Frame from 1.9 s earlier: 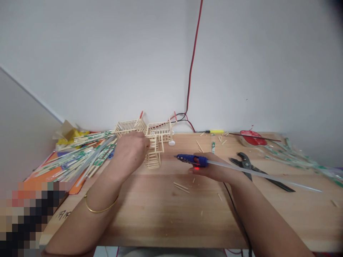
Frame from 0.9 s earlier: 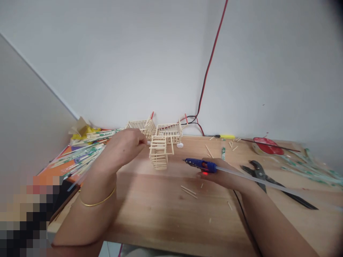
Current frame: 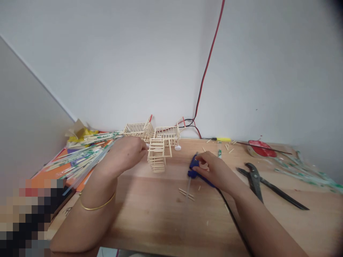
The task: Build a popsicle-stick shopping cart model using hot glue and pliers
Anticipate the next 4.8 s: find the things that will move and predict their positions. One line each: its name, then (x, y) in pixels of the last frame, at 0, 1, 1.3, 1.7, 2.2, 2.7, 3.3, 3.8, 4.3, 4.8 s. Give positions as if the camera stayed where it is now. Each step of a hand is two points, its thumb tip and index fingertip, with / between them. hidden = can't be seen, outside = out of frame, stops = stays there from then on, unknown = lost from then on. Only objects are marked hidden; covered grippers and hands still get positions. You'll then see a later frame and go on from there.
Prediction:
blue hot glue gun: (194, 168) (191, 173) (191, 174) (191, 174) (191, 174) (197, 169) (207, 164) (237, 158) (240, 168) (237, 167)
wooden stick cart frame without wheels: (158, 154) (159, 154) (159, 153) (161, 153) (159, 155) (168, 152) stops
short wooden stick: (186, 192) (186, 192) (186, 192) (186, 192) (186, 192) (186, 192) (192, 192) (201, 173) (193, 165) (192, 165)
left hand: (142, 151)/(139, 159) (147, 150)/(146, 157) (144, 150)/(143, 156) (141, 151)/(141, 156) (146, 138)/(143, 147) (182, 182)/(176, 188) (182, 194)/(187, 193) (208, 177)/(202, 180) (198, 165)/(195, 171) (197, 165)/(195, 170)
right hand: (196, 169)/(196, 165) (174, 157)/(172, 155) (175, 156)/(173, 154) (179, 151)/(178, 149) (180, 152)/(180, 152) (199, 177)/(203, 171) (216, 176)/(211, 169) (227, 165)/(217, 166) (222, 176)/(223, 178) (218, 176)/(218, 174)

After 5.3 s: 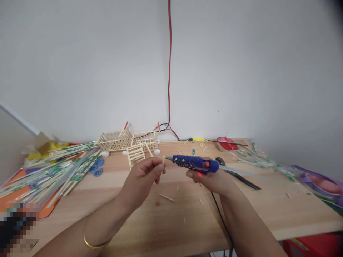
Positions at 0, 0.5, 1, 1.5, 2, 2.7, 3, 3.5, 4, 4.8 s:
blue hot glue gun: (197, 164) (194, 172) (192, 171) (188, 169) (174, 170) stops
wooden stick cart frame without wheels: (137, 156) (137, 156) (137, 156) (137, 156) (137, 156) (137, 156) (137, 156) (137, 156) (139, 161) (131, 161)
short wooden stick: (163, 167) (151, 154) (151, 155) (151, 156) (132, 155) (138, 156) hidden hidden hidden hidden
left hand: (165, 166)/(165, 170) (153, 155)/(155, 157) (154, 156)/(154, 161) (153, 155)/(154, 159) (127, 156)/(130, 160) (135, 157)/(136, 162) (136, 157)/(136, 163) (136, 158)/(135, 164) (137, 158)/(136, 165) (125, 163)/(123, 169)
right hand: (184, 173)/(188, 173) (183, 183)/(186, 179) (181, 182)/(182, 177) (176, 178)/(181, 175) (180, 177)/(181, 171) (179, 181)/(182, 173) stops

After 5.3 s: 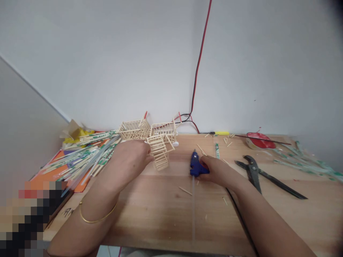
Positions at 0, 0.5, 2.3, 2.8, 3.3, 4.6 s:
wooden stick cart frame without wheels: (159, 151) (159, 151) hidden (170, 150) (180, 139) (177, 153)
right hand: (200, 176)/(204, 169) (199, 176)/(204, 169) (203, 164)/(206, 158) (200, 164)/(200, 155) (201, 162)/(206, 141) (195, 176)/(199, 149)

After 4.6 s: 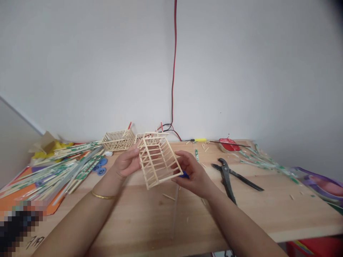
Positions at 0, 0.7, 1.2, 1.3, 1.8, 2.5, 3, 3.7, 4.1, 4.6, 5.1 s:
wooden stick cart frame without wheels: (159, 160) (160, 159) (164, 154) (165, 153) (165, 155) (162, 164) (159, 169) (158, 171) (156, 167) (152, 166) (150, 161)
left hand: (140, 151)/(152, 137) (150, 147)/(160, 144) (151, 150)/(162, 162) (152, 158)/(156, 173) (125, 150)/(131, 151) (148, 172)/(154, 167) (150, 166)/(153, 165) (156, 158)/(155, 147) (158, 177)/(156, 140) (149, 171)/(154, 143) (146, 173)/(151, 140)
right hand: (174, 180)/(176, 155) (173, 179)/(172, 168) (173, 173)/(176, 164) (173, 172)/(176, 163) (172, 175)/(172, 167) (168, 185)/(168, 174) (171, 179)/(168, 167) (169, 167)/(171, 169) (167, 164)/(167, 168) (168, 174)/(169, 174) (177, 188)/(176, 191)

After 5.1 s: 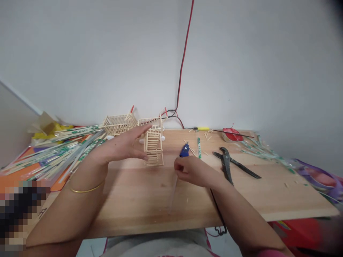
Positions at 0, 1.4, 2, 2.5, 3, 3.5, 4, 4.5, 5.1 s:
blue hot glue gun: (184, 153) (184, 153) (186, 155) (200, 138) (192, 136) (194, 143) (193, 143) (193, 143) (187, 149)
left hand: (149, 157)/(155, 125) (145, 133)/(150, 132) (147, 130)/(149, 130) (153, 135)/(155, 134) (156, 131)/(156, 135) (160, 134)/(160, 139) (159, 134)/(160, 140) (156, 128)/(157, 131) (156, 128)/(156, 130)
right hand: (179, 172)/(178, 175) (169, 128)/(167, 132) (192, 165)/(190, 159) (196, 149)/(190, 145) (181, 144)/(182, 148) (180, 152)/(180, 151) (180, 151)/(185, 154) (179, 152)/(184, 153) (175, 159)/(181, 158)

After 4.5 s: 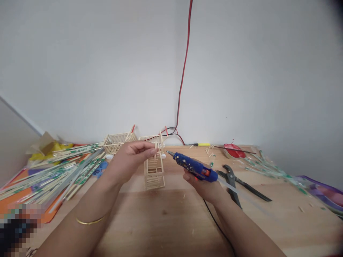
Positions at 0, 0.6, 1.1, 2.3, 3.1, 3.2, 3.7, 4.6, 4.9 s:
blue hot glue gun: (196, 168) (191, 175) (185, 167) (187, 162) (183, 165) stops
left hand: (158, 151)/(158, 153) (158, 151)/(158, 153) (154, 147)/(155, 148) (153, 155)/(152, 159) (152, 156)/(153, 156) (151, 154)/(153, 151) (142, 151)/(147, 150) (154, 155)/(157, 156) (155, 156)/(158, 159)
right hand: (182, 175)/(187, 176) (177, 183)/(184, 182) (176, 172)/(186, 174) (179, 167)/(186, 170) (176, 171)/(184, 173) (176, 171)/(184, 173) stops

